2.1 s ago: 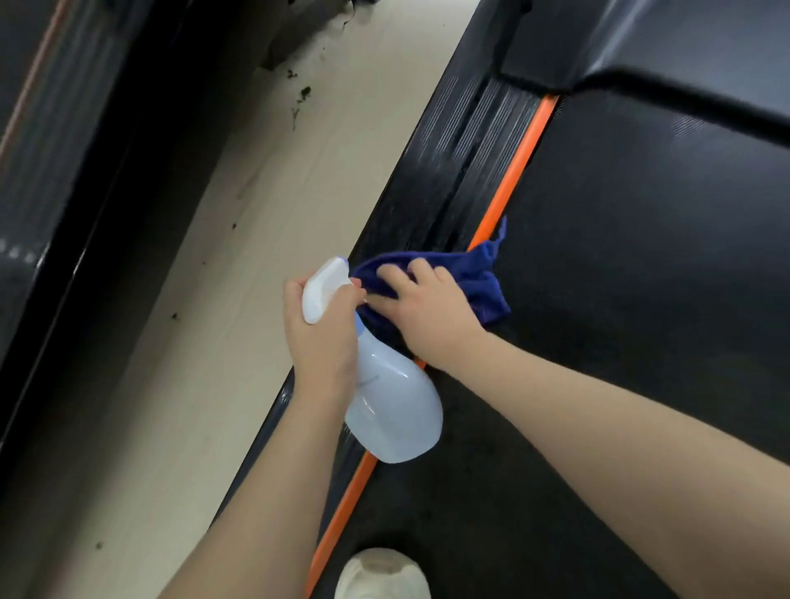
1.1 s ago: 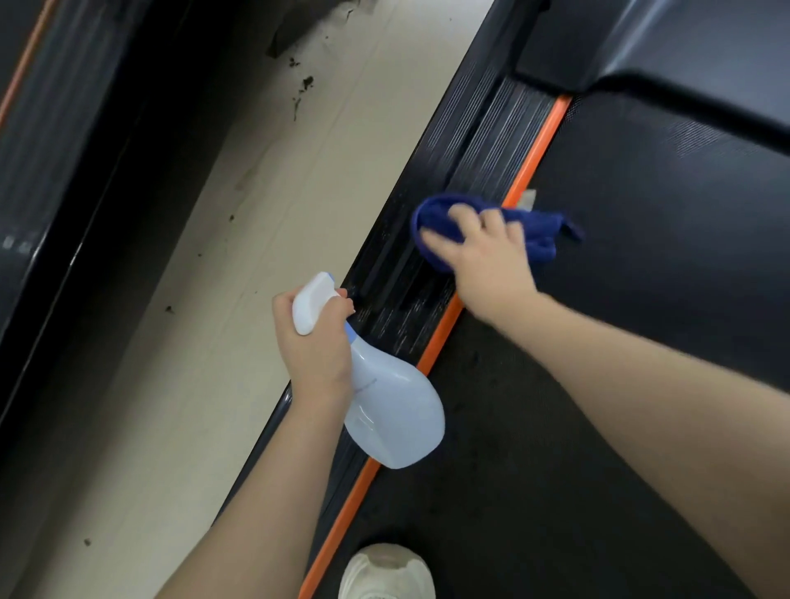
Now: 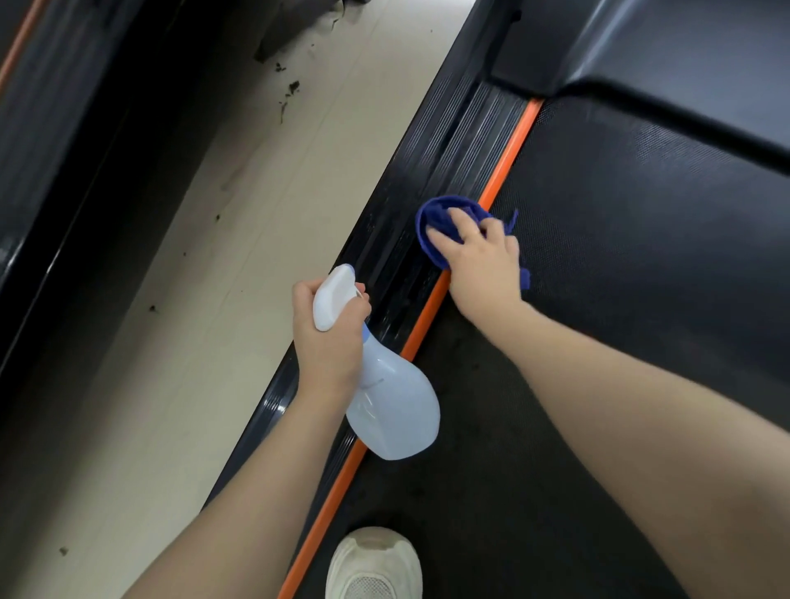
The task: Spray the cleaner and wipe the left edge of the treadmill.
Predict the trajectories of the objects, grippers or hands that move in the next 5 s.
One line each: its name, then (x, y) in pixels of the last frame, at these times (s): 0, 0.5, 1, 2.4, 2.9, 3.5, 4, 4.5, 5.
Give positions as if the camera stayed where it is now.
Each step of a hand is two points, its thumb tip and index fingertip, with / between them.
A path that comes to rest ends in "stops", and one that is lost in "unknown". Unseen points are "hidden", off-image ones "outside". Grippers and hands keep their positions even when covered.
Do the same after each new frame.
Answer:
translucent white spray bottle: (377, 371) (459, 397) (586, 429) (563, 349) (583, 365) (601, 366) (590, 377) (602, 395) (610, 398)
dark blue cloth: (467, 232) (571, 318) (745, 359) (654, 299) (676, 308) (671, 304) (665, 307) (655, 366) (748, 331)
left hand: (364, 297)/(343, 290) (492, 325)/(474, 305) (660, 363)/(640, 349) (607, 276)/(590, 263) (626, 307)/(624, 283) (641, 310)/(645, 287) (615, 306)/(604, 291) (638, 315)/(623, 309) (649, 317)/(631, 314)
right hand: (457, 260)/(432, 224) (567, 315)/(548, 285) (735, 374)/(748, 334) (622, 301)/(608, 257) (641, 325)/(624, 282) (649, 327)/(620, 291) (623, 322)/(604, 278) (619, 399)/(585, 360) (712, 345)/(693, 297)

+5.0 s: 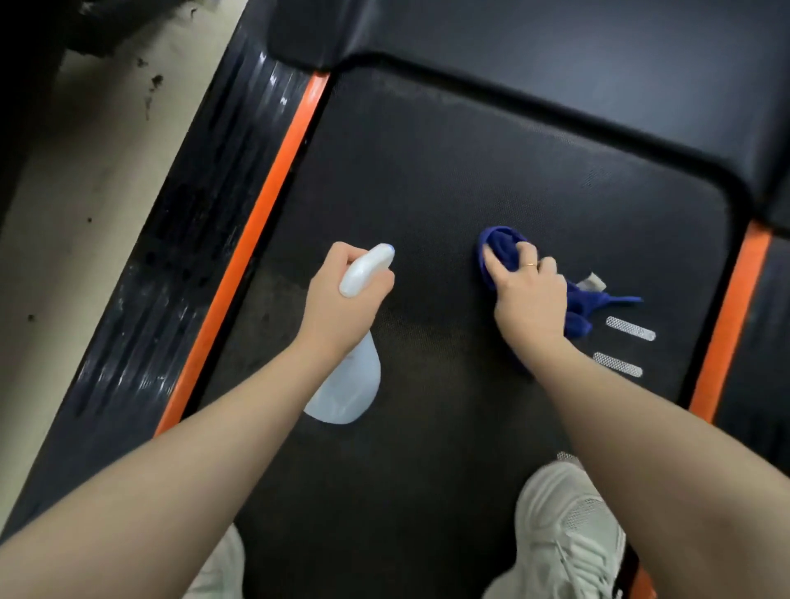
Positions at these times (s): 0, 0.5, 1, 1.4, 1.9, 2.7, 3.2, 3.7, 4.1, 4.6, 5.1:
translucent white spray bottle: (355, 350) (361, 352) (378, 375) (436, 417) (424, 394) (418, 363) (407, 359) (420, 371) (421, 368) (422, 358) (428, 380)
dark blue cloth: (531, 278) (484, 340) (523, 314) (656, 382) (584, 326) (538, 293) (541, 338) (578, 315) (606, 338) (595, 360) (559, 393)
left hand: (387, 270)/(374, 269) (394, 279)/(383, 271) (439, 318)/(431, 306) (512, 356)/(507, 353) (468, 324)/(455, 314) (460, 294)/(444, 284) (440, 292)/(427, 278) (472, 313)/(468, 299) (483, 314)/(475, 301) (482, 297)/(472, 288) (499, 329)/(488, 316)
right hand: (504, 295)/(487, 252) (457, 362)/(433, 330) (508, 333)/(483, 289) (655, 375)/(633, 329) (561, 324)/(559, 276) (502, 311)/(488, 276) (513, 358)/(481, 347) (560, 324)/(534, 298) (591, 347)/(563, 309) (558, 357)/(560, 306) (530, 404)/(506, 367)

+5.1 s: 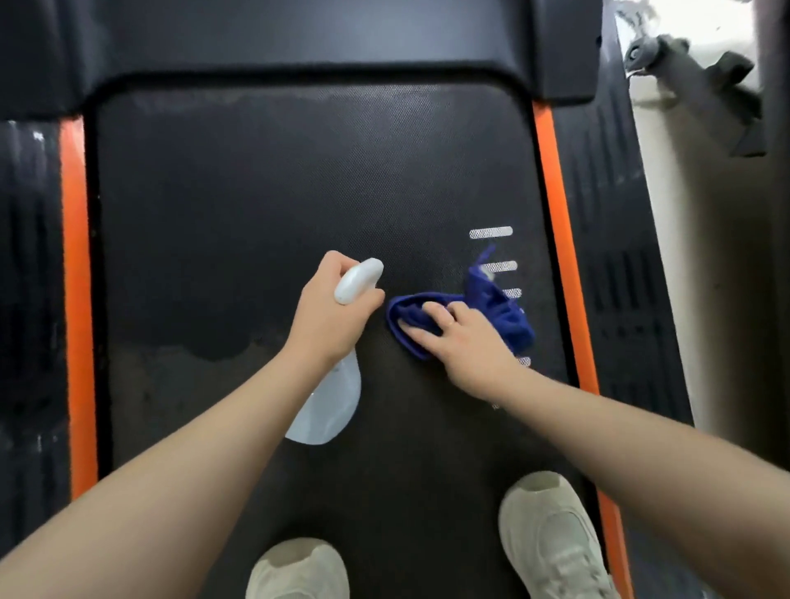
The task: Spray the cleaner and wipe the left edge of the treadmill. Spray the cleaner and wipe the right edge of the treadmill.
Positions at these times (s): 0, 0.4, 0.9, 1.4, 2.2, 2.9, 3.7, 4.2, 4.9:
translucent white spray bottle: (338, 367) (360, 385) (488, 385) (422, 340) (421, 337) (446, 345) (414, 375) (274, 461) (116, 498)
dark blue cloth: (463, 315) (484, 277) (577, 303) (476, 293) (480, 251) (517, 262) (500, 277) (367, 315) (197, 355)
left hand: (377, 287)/(362, 280) (413, 302)/(392, 301) (528, 304)/(500, 282) (430, 256)/(412, 240) (426, 256)/(411, 243) (469, 266)/(448, 246) (416, 298)/(399, 285) (226, 396)/(197, 396) (43, 438)/(3, 447)
right hand: (444, 338)/(413, 317) (483, 278)/(452, 243) (594, 279)/(580, 241) (465, 331)/(433, 307) (467, 266)/(441, 249) (529, 252)/(506, 226) (474, 292)/(452, 270) (371, 344)/(319, 319) (164, 402)/(147, 399)

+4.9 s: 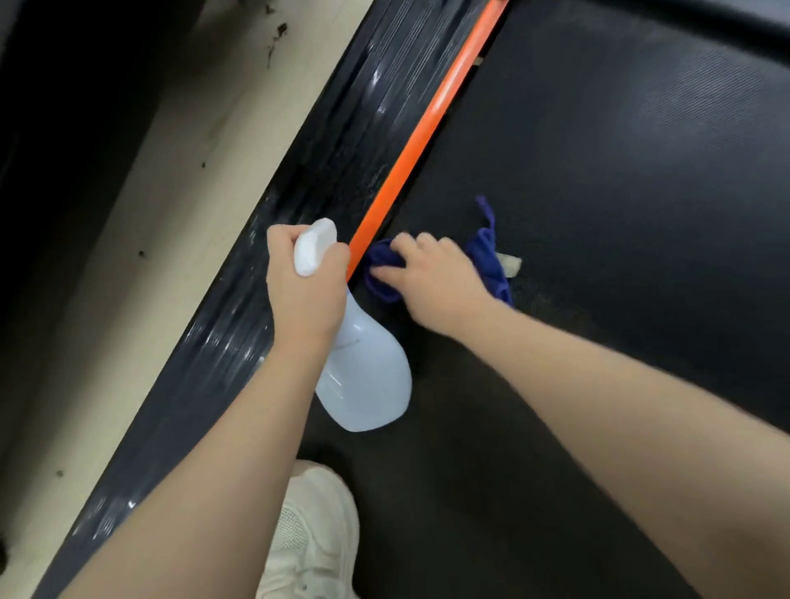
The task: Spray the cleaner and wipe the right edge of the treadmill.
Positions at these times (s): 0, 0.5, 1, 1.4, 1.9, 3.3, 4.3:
translucent white spray bottle: (352, 335) (359, 333) (431, 362) outside outside outside outside
dark blue cloth: (451, 263) (503, 253) (556, 357) outside outside outside outside
left hand: (340, 249)/(318, 237) (368, 245)/(349, 229) (493, 281)/(486, 266) outside outside outside outside
right hand: (404, 284)/(387, 272) (459, 260)/(436, 219) (521, 368)/(476, 332) outside outside outside outside

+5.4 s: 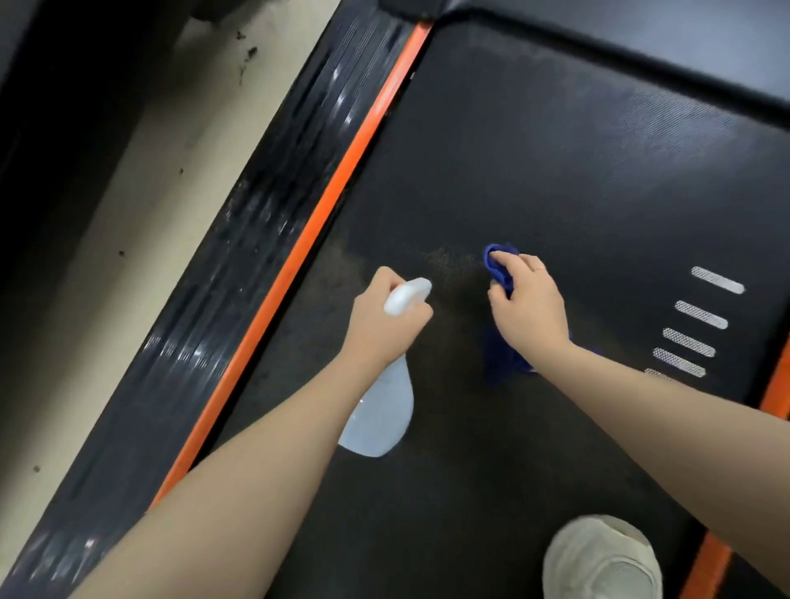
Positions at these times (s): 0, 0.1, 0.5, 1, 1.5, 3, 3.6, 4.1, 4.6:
translucent white spray bottle: (388, 375) (405, 375) (321, 328) (287, 316) (278, 317) (345, 293) (369, 308) (368, 310) (368, 296)
dark blue cloth: (500, 315) (506, 308) (478, 263) (380, 261) (402, 229) (480, 286) (492, 319) (537, 313) (490, 323)
left hand: (422, 303)/(403, 298) (440, 305)/(422, 298) (341, 254)/(327, 245) (282, 248)/(265, 240) (276, 254)/(255, 241) (384, 228)/(377, 220) (424, 260)/(426, 239) (421, 262)/(421, 243) (414, 240)/(412, 225)
right hand: (495, 275)/(497, 243) (502, 272)/(507, 239) (434, 256)/(433, 224) (344, 285)/(330, 279) (372, 235)/(365, 221) (442, 320)/(435, 281) (474, 344)/(451, 315) (511, 301)/(520, 270) (456, 330)/(452, 301)

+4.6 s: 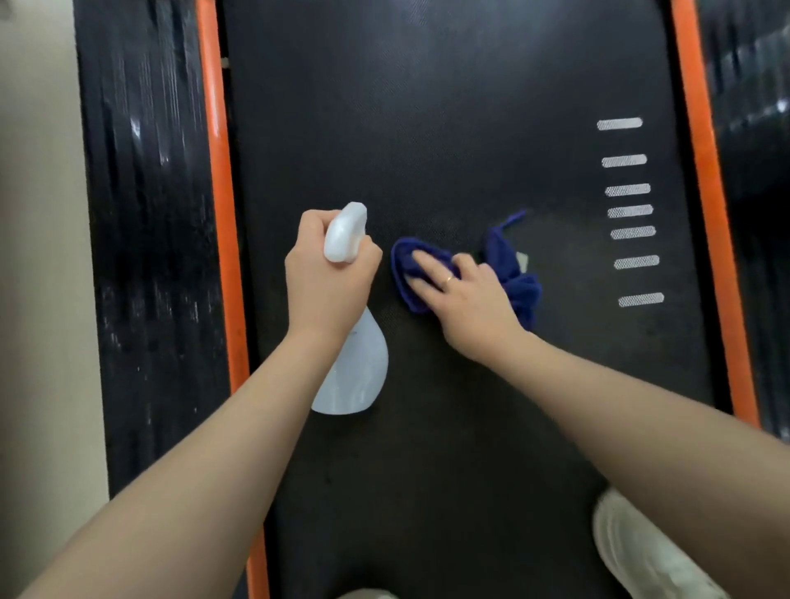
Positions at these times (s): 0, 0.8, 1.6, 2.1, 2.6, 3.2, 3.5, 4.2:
translucent white spray bottle: (353, 327) (388, 348) (470, 353) (493, 378) (525, 354) (542, 361) (499, 337) (460, 341)
dark blue cloth: (469, 274) (497, 272) (561, 226) (600, 306) (634, 271) (619, 257) (586, 231) (492, 207)
left hand: (364, 240)/(352, 226) (419, 259)/(410, 231) (491, 266)/(474, 250) (509, 297)/(499, 276) (527, 267)/(509, 261) (566, 275)/(556, 267) (498, 249)/(483, 239) (455, 264)/(441, 241)
right hand: (443, 301)/(420, 276) (493, 296)/(459, 283) (549, 244)/(519, 219) (588, 340)/(550, 318) (633, 292)/(596, 260) (619, 248)/(594, 200) (557, 228)/(559, 189) (470, 222)/(449, 212)

